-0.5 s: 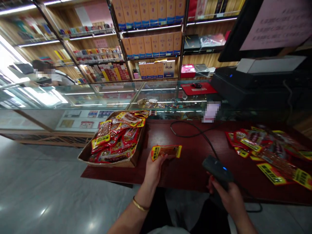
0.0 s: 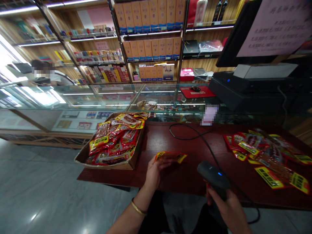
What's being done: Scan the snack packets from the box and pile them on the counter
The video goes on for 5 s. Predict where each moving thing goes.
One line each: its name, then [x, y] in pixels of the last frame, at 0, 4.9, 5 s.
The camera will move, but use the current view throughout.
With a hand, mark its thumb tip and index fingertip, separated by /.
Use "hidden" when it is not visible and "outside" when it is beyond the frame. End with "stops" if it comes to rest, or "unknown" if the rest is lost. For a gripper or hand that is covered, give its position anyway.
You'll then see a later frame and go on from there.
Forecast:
black handheld barcode scanner: [214, 177] [205, 174] [204, 175]
yellow-ended snack packet: [170, 158] [232, 159] [232, 159]
left hand: [162, 156]/[168, 155] [169, 161]/[171, 154] [169, 163]/[173, 152]
right hand: [208, 186]/[208, 192] [201, 180]/[201, 191] [200, 181]/[201, 191]

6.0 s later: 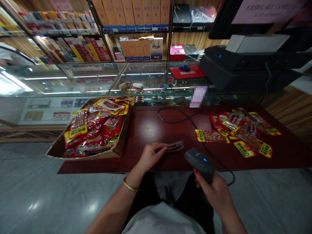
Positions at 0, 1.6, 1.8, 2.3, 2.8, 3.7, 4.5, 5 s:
black handheld barcode scanner: [200, 162] [221, 162] [215, 158] [187, 147] [189, 146] [189, 149] [200, 152] [200, 148]
small clear sausage packet: [173, 146] [224, 134] stops
small clear sausage packet: hidden hidden hidden hidden [124, 118] [165, 136] [165, 136] [197, 122]
left hand: [167, 148]/[170, 146] [218, 140]/[219, 131] [200, 133]/[204, 122] [103, 135]/[102, 125] [108, 119]/[110, 114] [156, 138]/[159, 136] [157, 137]/[157, 133] [192, 122]/[192, 118]
right hand: [196, 170]/[197, 177] [220, 168]/[216, 176] [210, 163]/[208, 172] [184, 152]/[182, 157] [186, 150]/[183, 155] [185, 154]/[184, 159] [196, 159]/[197, 167] [196, 153]/[193, 159]

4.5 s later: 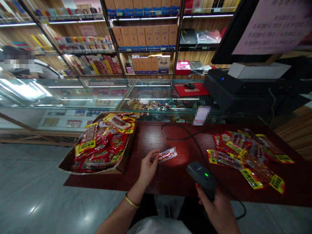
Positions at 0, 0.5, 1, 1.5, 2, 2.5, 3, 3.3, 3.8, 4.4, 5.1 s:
black handheld barcode scanner: [202, 177] [203, 173] [201, 172] [201, 172] [200, 171] [200, 171] [199, 171] [195, 173] [191, 177] [188, 178] [192, 176]
small clear sausage packet: [167, 155] [201, 142] [209, 145] stops
small red snack packet: hidden hidden hidden [102, 138] [100, 136] [165, 148] [165, 151] [168, 155] [168, 158] [159, 146] [159, 145]
left hand: [159, 156]/[160, 151] [195, 142]/[195, 138] [137, 135]/[137, 128] [108, 140]/[105, 134] [84, 135]/[85, 129] [161, 150]/[158, 145] [163, 154]/[162, 148] [162, 159]/[165, 154] [163, 157]/[163, 145] [160, 151]/[161, 147] [161, 151]/[160, 147]
right hand: [197, 186]/[199, 193] [198, 179]/[195, 183] [197, 179]/[193, 180] [196, 179]/[193, 180] [195, 178]/[192, 179] [196, 178]/[193, 179] [194, 178]/[192, 179] [191, 181]/[192, 187] [188, 187]/[188, 191] [184, 187]/[185, 194] [188, 185]/[189, 191]

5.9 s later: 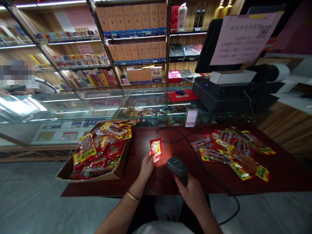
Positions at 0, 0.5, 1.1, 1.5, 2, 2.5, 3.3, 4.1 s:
black handheld barcode scanner: [177, 169] [174, 165] [173, 165] [175, 164] [179, 167] [197, 169] [182, 168] [182, 174]
small red snack packet: [156, 148] [156, 148] [156, 148] [156, 147] [163, 149] [210, 150] stops
yellow-ended snack packet: [86, 147] [86, 147] [86, 147] [86, 147] [86, 147] [86, 147] [86, 145] [154, 163]
left hand: [157, 155]/[157, 152] [156, 155]/[158, 152] [157, 155]/[158, 151] [156, 154]/[158, 152] [163, 152]/[165, 151] unknown
right hand: [177, 175]/[176, 178] [173, 170]/[173, 172] [173, 171]/[173, 173] [175, 171]/[175, 172] [179, 172]/[178, 176] [193, 176]/[193, 183] [179, 179]/[177, 180] [178, 182]/[181, 188]

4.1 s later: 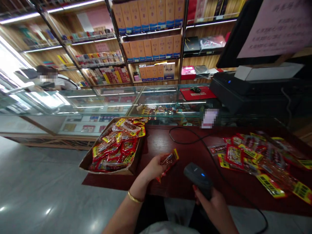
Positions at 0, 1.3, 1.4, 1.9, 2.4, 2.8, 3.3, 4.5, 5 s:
black handheld barcode scanner: [198, 178] [213, 175] [213, 175] [206, 176] [206, 175] [207, 175] [207, 176] [200, 189] [204, 190]
yellow-ended snack packet: [168, 163] [230, 146] [237, 148] [238, 150] stops
yellow-ended snack packet: hidden hidden hidden hidden [118, 139] [128, 147] [165, 151] [172, 157] [174, 156]
left hand: [170, 169]/[173, 158] [226, 143]/[227, 143] [232, 143]/[233, 143] [125, 142]/[116, 134] [120, 140]/[119, 140] [114, 138]/[113, 135] [152, 149]/[154, 143] [172, 160]/[176, 157] [172, 159]/[175, 156]
right hand: [194, 186]/[196, 193] [208, 181]/[201, 182] [209, 181]/[202, 181] [202, 182]/[199, 185] [202, 182]/[198, 186] [202, 182]/[199, 186] [202, 183]/[199, 185] [199, 199]/[197, 197] [203, 202]/[200, 196]

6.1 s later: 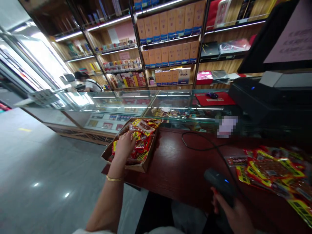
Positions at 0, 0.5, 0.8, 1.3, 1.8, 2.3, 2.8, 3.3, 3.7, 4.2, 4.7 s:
black handheld barcode scanner: [220, 185] [220, 184] [220, 185] [218, 196] [218, 196] [218, 200] [219, 206] [227, 203] [246, 213] [220, 187] [218, 185]
yellow-ended snack packet: [125, 138] [127, 138] [173, 154] [188, 160] [183, 156] [182, 163] [182, 163] [198, 160] [273, 161] [264, 160] [264, 160]
left hand: [137, 138]/[137, 132] [129, 144]/[128, 140] [169, 158]/[171, 153] [184, 163]/[187, 156] [183, 164]/[184, 155] [184, 161]/[188, 162] [184, 159]/[187, 162] [201, 163]/[203, 158] [270, 164]/[274, 160] [146, 138]/[147, 134] [131, 145]/[125, 139]
right hand: [217, 193]/[212, 195] [215, 192]/[210, 192] [214, 191]/[210, 192] [215, 205]/[214, 209] [215, 206]/[216, 214] [217, 211]/[213, 206] [221, 220]/[214, 210] [229, 217]/[222, 210] [243, 223]/[240, 226] [216, 200]/[214, 205] [215, 194]/[211, 195]

